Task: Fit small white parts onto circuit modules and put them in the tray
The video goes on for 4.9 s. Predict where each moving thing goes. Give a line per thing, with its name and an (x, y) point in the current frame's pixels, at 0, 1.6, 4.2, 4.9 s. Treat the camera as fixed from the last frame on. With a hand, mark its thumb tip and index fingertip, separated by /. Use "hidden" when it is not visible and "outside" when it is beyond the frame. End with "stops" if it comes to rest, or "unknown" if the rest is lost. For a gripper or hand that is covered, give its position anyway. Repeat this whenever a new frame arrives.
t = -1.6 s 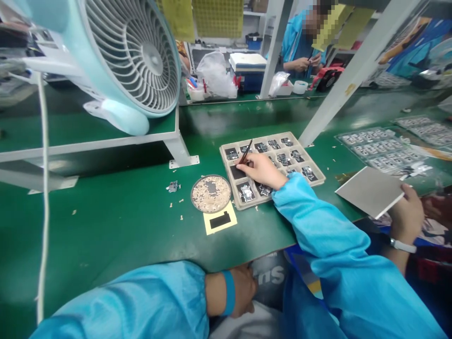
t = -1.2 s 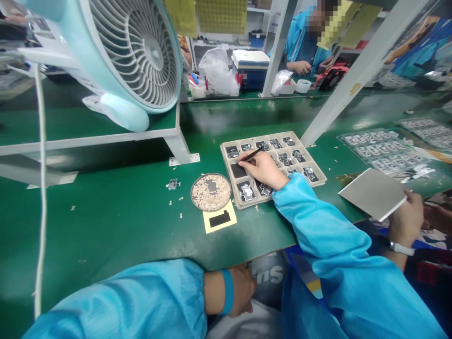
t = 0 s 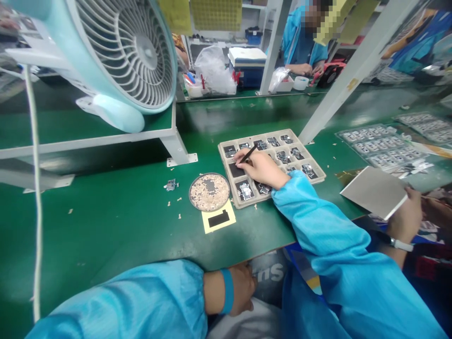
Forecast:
black tweezers: (247, 155) (252, 148) (255, 146) (262, 151)
right hand: (240, 164)/(233, 158) (247, 144)/(243, 152) (248, 141)/(244, 151) (254, 140)/(250, 160)

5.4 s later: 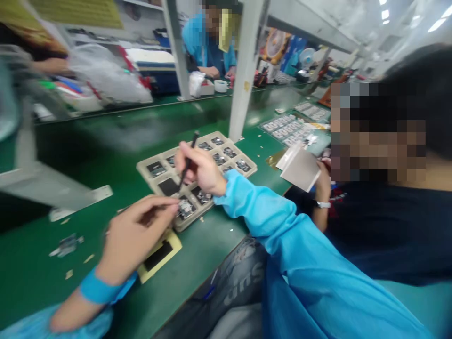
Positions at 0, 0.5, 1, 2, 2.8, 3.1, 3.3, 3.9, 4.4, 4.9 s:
black tweezers: (187, 162) (185, 171) (183, 171) (192, 144) (239, 125) (248, 121) stops
left hand: (177, 208)/(176, 205) (188, 216)/(189, 209) (188, 218)/(190, 212) (195, 223)/(192, 224) (215, 241)/(217, 246) stops
right hand: (179, 141)/(179, 167) (179, 144)/(182, 174) (178, 147)/(177, 174) (185, 131)/(177, 150) (255, 116)/(258, 108) (248, 118)/(251, 112) (249, 118)/(250, 112) (245, 117)/(249, 110) (247, 120)/(247, 110) (245, 121)/(245, 109)

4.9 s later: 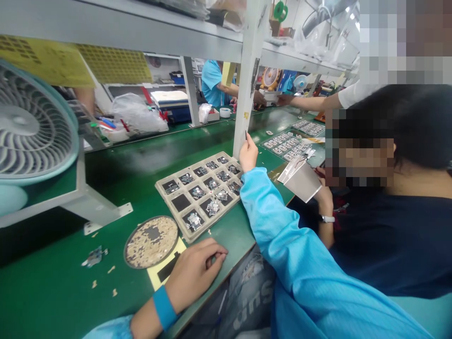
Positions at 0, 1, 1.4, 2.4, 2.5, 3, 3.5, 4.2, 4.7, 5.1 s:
black tweezers: (246, 139) (246, 140) (245, 140) (243, 140) (244, 140) (243, 140) (242, 144) stops
right hand: (246, 142)/(245, 132) (246, 143)/(246, 134) (245, 144)/(245, 134) (243, 145)/(244, 134) (243, 145)/(244, 135) (242, 145)/(244, 135) (247, 140)/(236, 144) stops

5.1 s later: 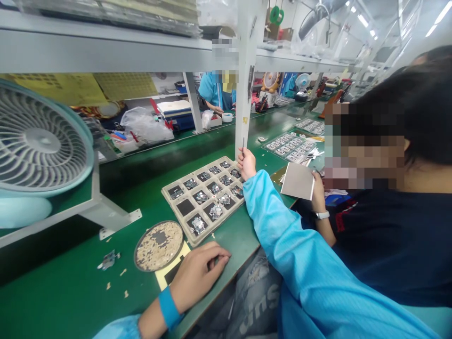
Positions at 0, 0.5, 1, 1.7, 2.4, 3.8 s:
black tweezers: (243, 149) (241, 149) (242, 148) (243, 152) (241, 151) (181, 213)
left hand: (227, 257)/(231, 261) (228, 255)/(231, 261) (227, 255)/(230, 259) (226, 256)/(230, 259) (226, 255)/(228, 257) (170, 218)/(160, 203)
right hand: (244, 145)/(240, 150) (241, 145)/(236, 150) (241, 143)/(238, 151) (245, 143)/(240, 152) (245, 146)/(237, 152) (186, 210)/(186, 215)

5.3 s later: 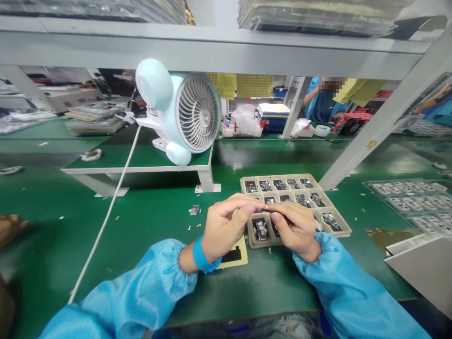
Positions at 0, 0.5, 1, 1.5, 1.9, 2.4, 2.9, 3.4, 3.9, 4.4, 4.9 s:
black tweezers: (263, 209) (258, 210) (255, 206) (204, 185) (203, 181) (203, 181) (203, 181) (203, 181) (204, 181) (203, 180) (211, 190)
left hand: (255, 205)/(264, 209) (263, 214)/(264, 209) (253, 200)/(252, 202) (202, 173)/(208, 180) (201, 171)/(209, 175) (202, 171)/(209, 176) (202, 171)/(210, 175) (202, 171)/(211, 176) (205, 170)/(211, 177) (206, 170)/(211, 175) (220, 186)/(224, 186)
right hand: (272, 213)/(264, 208) (265, 214)/(260, 224) (262, 212)/(251, 220) (263, 199)/(251, 201) (263, 199)/(251, 202) (263, 199)/(251, 202) (263, 200)/(252, 204) (264, 198)/(251, 207) (264, 198)/(251, 209) (263, 197)/(251, 209) (260, 197)/(250, 210)

